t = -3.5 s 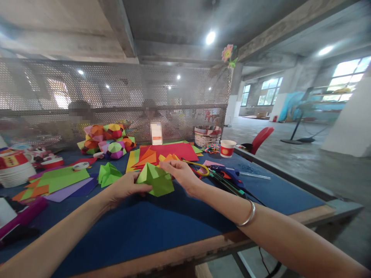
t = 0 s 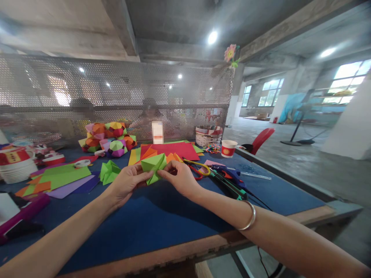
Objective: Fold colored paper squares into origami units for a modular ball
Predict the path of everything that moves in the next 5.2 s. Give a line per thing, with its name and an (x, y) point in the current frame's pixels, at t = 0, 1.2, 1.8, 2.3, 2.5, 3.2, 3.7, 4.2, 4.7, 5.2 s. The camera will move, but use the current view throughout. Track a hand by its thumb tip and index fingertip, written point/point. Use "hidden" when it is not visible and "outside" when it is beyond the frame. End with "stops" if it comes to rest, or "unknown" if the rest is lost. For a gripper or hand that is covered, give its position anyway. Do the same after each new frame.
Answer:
left hand: (161, 177)/(157, 169) (161, 183)/(158, 172) (165, 182)/(162, 178) (164, 183)/(159, 185) (164, 184)/(157, 187) (159, 179)/(155, 182) (157, 180)/(151, 184) (155, 177)/(147, 182) (161, 184)/(152, 188) (160, 184)/(150, 185)
right hand: (156, 172)/(164, 175) (152, 177)/(155, 173) (153, 173)/(158, 173) (154, 173)/(160, 176) (153, 174)/(159, 176) (148, 179)/(158, 180) (151, 173)/(159, 182) (160, 173)/(163, 180) (149, 182)/(161, 185) (151, 180)/(162, 183)

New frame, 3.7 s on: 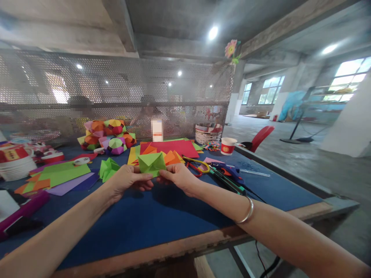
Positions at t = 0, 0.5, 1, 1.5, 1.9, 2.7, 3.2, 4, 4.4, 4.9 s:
left hand: (157, 177)/(151, 181) (155, 175)/(146, 180) (160, 181)/(152, 185) (160, 181)/(149, 183) (159, 186)/(157, 184) (153, 183)/(150, 184) (153, 179)/(149, 181) (158, 184)/(152, 186) (154, 182)/(146, 186) (153, 175)/(145, 180)
right hand: (150, 171)/(159, 179) (159, 171)/(162, 177) (149, 179)/(161, 182) (151, 177)/(162, 180) (151, 181)/(160, 184) (153, 178)/(161, 183) (154, 174)/(165, 178) (155, 184)/(159, 185) (161, 182)/(164, 185) (160, 179)/(161, 180)

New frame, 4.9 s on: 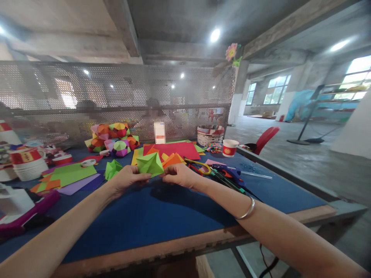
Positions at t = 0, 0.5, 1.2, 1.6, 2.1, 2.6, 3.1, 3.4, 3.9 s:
green folded origami paper: (150, 164) (157, 167) (156, 172) (153, 167) (154, 167) (158, 165) (156, 169) (157, 174) (159, 170)
left hand: (155, 176)/(148, 181) (157, 166)/(155, 166) (158, 173)/(157, 172) (156, 170)/(151, 172) (157, 171)/(156, 171) (160, 173)/(160, 172) (156, 168)/(153, 171) (159, 170)/(158, 175) (161, 179)/(158, 169)
right hand: (161, 180)/(163, 181) (163, 177)/(164, 175) (163, 168)/(163, 170) (161, 168)/(164, 162) (161, 175)/(161, 176) (161, 173)/(163, 176) (162, 173)/(165, 159) (157, 176)/(160, 179) (160, 173)/(162, 177)

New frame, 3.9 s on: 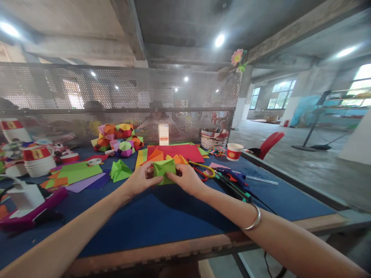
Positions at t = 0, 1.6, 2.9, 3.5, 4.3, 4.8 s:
green folded origami paper: (165, 171) (161, 170) (164, 166) (165, 171) (164, 179) (165, 172)
left hand: (167, 180)/(163, 170) (163, 170)/(159, 171) (162, 175)/(164, 161) (158, 172)/(160, 173) (158, 177)/(165, 170) (164, 173)/(158, 175)
right hand: (165, 174)/(167, 178) (165, 175)/(163, 177) (167, 172)/(167, 173) (168, 177)/(161, 173) (166, 182)/(168, 186) (162, 177)/(161, 177)

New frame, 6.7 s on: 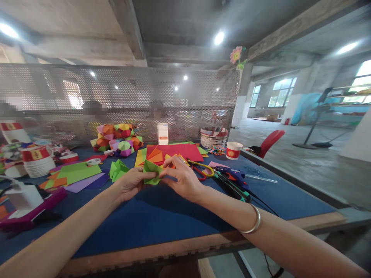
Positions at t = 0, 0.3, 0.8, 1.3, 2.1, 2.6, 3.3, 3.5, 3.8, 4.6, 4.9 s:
green folded origami paper: (152, 173) (155, 176) (158, 176) (160, 175) (160, 176) (162, 173) (161, 175) (160, 173) (161, 175) (163, 169) (163, 170)
left hand: (160, 176)/(158, 173) (164, 185)/(162, 180) (165, 177)/(165, 179) (166, 179)/(162, 176) (163, 181)/(160, 179) (160, 177)/(157, 184) (161, 178)/(161, 179) (161, 177)/(161, 177) (160, 176)/(159, 179) (161, 174)/(157, 182) (162, 173)/(158, 184)
right hand: (160, 179)/(159, 179) (161, 178)/(160, 179) (162, 178)/(164, 174) (165, 173)/(162, 176) (163, 181)/(165, 188) (164, 177)/(162, 182) (162, 181)/(163, 185) (162, 178)/(162, 185) (162, 179)/(164, 186) (162, 176)/(164, 184) (164, 176)/(164, 183)

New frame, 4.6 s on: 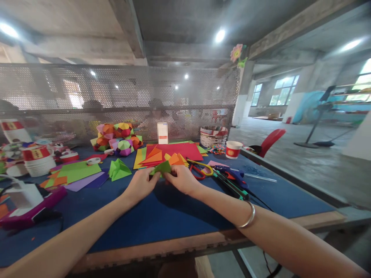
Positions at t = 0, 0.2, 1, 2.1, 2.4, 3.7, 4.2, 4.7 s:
green folded origami paper: (162, 168) (162, 169) (161, 175) (157, 172) (156, 177) (119, 176) stops
orange folded origami paper: (176, 159) (176, 159) (176, 159) (176, 159) (176, 159) (173, 163) (167, 164) (161, 160)
right hand: (161, 175)/(164, 183) (163, 175)/(163, 182) (162, 180)/(164, 187) (162, 177)/(170, 184) (161, 181)/(168, 185) (180, 164)/(174, 159) (172, 168)/(160, 162) (165, 172)/(164, 168)

